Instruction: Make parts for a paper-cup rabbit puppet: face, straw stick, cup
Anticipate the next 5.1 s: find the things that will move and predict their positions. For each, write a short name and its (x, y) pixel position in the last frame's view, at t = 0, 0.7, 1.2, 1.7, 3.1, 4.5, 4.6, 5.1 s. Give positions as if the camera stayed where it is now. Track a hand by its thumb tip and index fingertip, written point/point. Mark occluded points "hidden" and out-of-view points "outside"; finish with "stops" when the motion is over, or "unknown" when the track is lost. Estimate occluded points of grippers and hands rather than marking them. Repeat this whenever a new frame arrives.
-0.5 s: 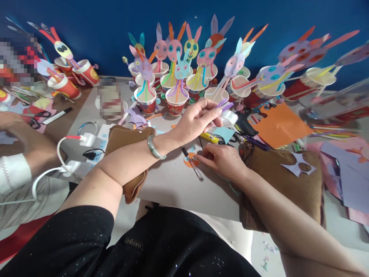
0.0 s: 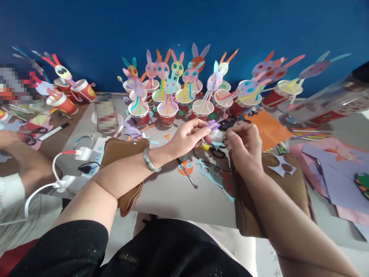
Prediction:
purple straw bundle: (211, 125) (214, 134) (206, 145) (203, 148) (217, 145) hidden hidden (217, 167)
white tape roll: (216, 136) (220, 143) hidden hidden (212, 135) (209, 139) (209, 140) (212, 142)
left hand: (213, 127)/(207, 131) (225, 132)/(211, 138) (226, 135)/(210, 140) (223, 135)/(210, 142) (224, 148)/(212, 149) (217, 158)/(209, 159) (219, 161)/(210, 162) (227, 168)/(211, 173)
right hand: (226, 132)/(232, 134) (221, 137)/(217, 129) (220, 138)/(214, 131) (218, 139)/(212, 135) (211, 145)/(211, 142) (208, 146)/(210, 147) (209, 145)/(211, 149) (214, 138)/(210, 147)

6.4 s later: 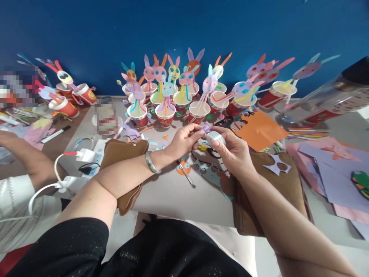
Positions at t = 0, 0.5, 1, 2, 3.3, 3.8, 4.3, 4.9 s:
purple straw bundle: (204, 131) (203, 136) (201, 139) (194, 147) (185, 140) stops
white tape roll: (215, 138) (217, 138) (217, 141) (218, 138) (203, 132) (202, 131) (204, 131) (205, 130)
left hand: (210, 129)/(205, 133) (205, 131)/(207, 134) (208, 130)/(205, 135) (209, 130)/(206, 134) (200, 118)/(193, 125) (199, 120)/(193, 126) (197, 121)/(191, 124) (192, 120)/(191, 121)
right hand: (211, 140)/(216, 147) (211, 138)/(217, 143) (209, 141)/(214, 144) (212, 138)/(221, 141) (239, 133)/(239, 136) (245, 142)/(246, 149) (236, 146)/(237, 145) (244, 142)/(245, 141)

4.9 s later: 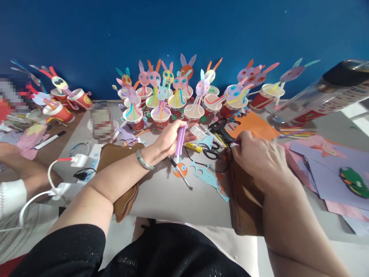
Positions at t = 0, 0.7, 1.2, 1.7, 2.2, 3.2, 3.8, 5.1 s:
purple straw bundle: (180, 142) (187, 148) (191, 151) (192, 146) (193, 144) (202, 150) (208, 149) (208, 153)
white tape roll: (199, 132) (207, 138) (212, 136) (205, 126) (202, 123) (207, 128) (208, 129) (210, 130)
small purple-handled snips: (229, 141) (217, 151) (229, 144) (236, 130) (207, 147) (206, 146) (209, 141) (207, 142)
left hand: (187, 123)/(185, 124) (194, 128)/(196, 129) (197, 130)/(194, 132) (194, 124)/(188, 127) (191, 122)/(188, 124) (198, 131)/(194, 134) (198, 131)/(195, 134) (201, 133)/(197, 137)
right hand: (238, 143)/(238, 142) (211, 147)/(213, 140) (217, 142)/(220, 135) (219, 130)/(219, 135) (207, 137)/(202, 155) (206, 137)/(205, 159) (207, 135)/(200, 149) (209, 135)/(206, 153)

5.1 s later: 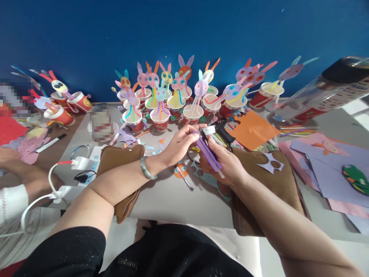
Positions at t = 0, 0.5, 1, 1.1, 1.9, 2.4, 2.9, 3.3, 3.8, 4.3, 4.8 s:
purple straw bundle: (208, 154) (209, 153) (209, 152) (209, 151) (210, 157) (211, 162) (210, 159) (210, 157) (207, 153) (204, 150) (203, 150)
white tape roll: (209, 131) (209, 130) (206, 130) (205, 130) (209, 135) (210, 138) (209, 136) stops
small purple-handled snips: (206, 142) (210, 142) (216, 140) (216, 140) (227, 135) (225, 138) (225, 136) (231, 132) (230, 134) (228, 139) (225, 139)
left hand: (200, 134)/(196, 137) (201, 134)/(197, 137) (202, 132)/(198, 135) (202, 131)/(199, 135) (205, 137)/(202, 140) (208, 146)/(205, 148) (206, 139)/(209, 135) (204, 135)/(201, 138) (198, 131)/(198, 133) (194, 130)/(196, 132) (193, 129)/(195, 131)
right hand: (208, 135)/(206, 153) (210, 134)/(209, 151) (218, 128)/(214, 149) (215, 130)/(215, 149) (202, 139)/(219, 140) (207, 137)/(215, 141) (212, 135)/(216, 139) (214, 134)/(219, 135) (214, 135)/(215, 135) (213, 139)/(216, 137) (211, 141)/(217, 139)

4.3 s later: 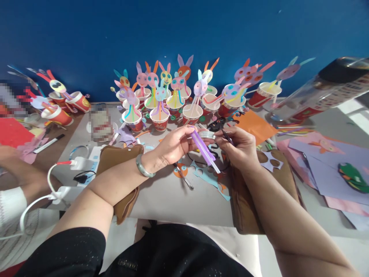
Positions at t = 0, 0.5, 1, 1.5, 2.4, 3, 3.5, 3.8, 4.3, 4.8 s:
purple straw bundle: (204, 149) (203, 149) (203, 148) (205, 154) (204, 153) (207, 147) (209, 150) (207, 150) (205, 154) (209, 139)
white tape roll: (208, 136) (206, 135) (204, 131) (209, 138) (222, 133) (230, 131) stops
small purple-handled snips: (228, 138) (224, 138) (248, 130) (230, 135) (227, 134) (223, 149) (224, 147) (221, 146) (220, 142) (219, 145)
left hand: (194, 129)/(196, 131) (193, 128)/(195, 130) (194, 126)/(194, 128) (200, 131)/(198, 134) (201, 132)/(199, 137) (210, 140)/(200, 138) (211, 140)/(200, 137) (209, 138)/(202, 137) (211, 140)/(209, 141) (210, 140)/(201, 137)
right hand: (212, 138)/(216, 137) (211, 141)/(216, 138) (225, 132)/(225, 133) (207, 144)/(210, 138) (226, 138)/(229, 131) (206, 144)/(207, 142) (204, 142)/(205, 139) (204, 143)/(204, 142) (199, 145)/(201, 147) (209, 143)/(211, 147)

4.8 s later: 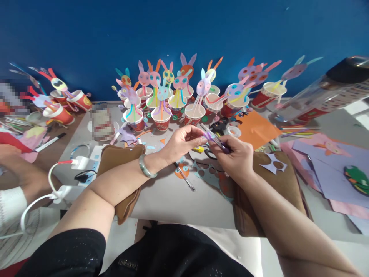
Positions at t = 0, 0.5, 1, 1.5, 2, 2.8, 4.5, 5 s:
purple straw bundle: (212, 140) (217, 134) (216, 136) (217, 141) (207, 149) (200, 150) (161, 176) (161, 175)
small purple-handled snips: (222, 146) (222, 141) (219, 142) (229, 132) (217, 139) (210, 140) hidden hidden
left hand: (213, 141)/(203, 137) (208, 145)/(207, 138) (206, 134)/(202, 138) (201, 211)/(215, 206) (212, 139)/(206, 137) (208, 137)/(200, 137) (165, 164)/(164, 159) (178, 149)/(177, 150)
right hand: (211, 144)/(214, 147) (221, 138)/(219, 135) (220, 140)/(217, 138) (215, 134)/(220, 140) (205, 142)/(213, 147) (197, 147)/(204, 150) unknown

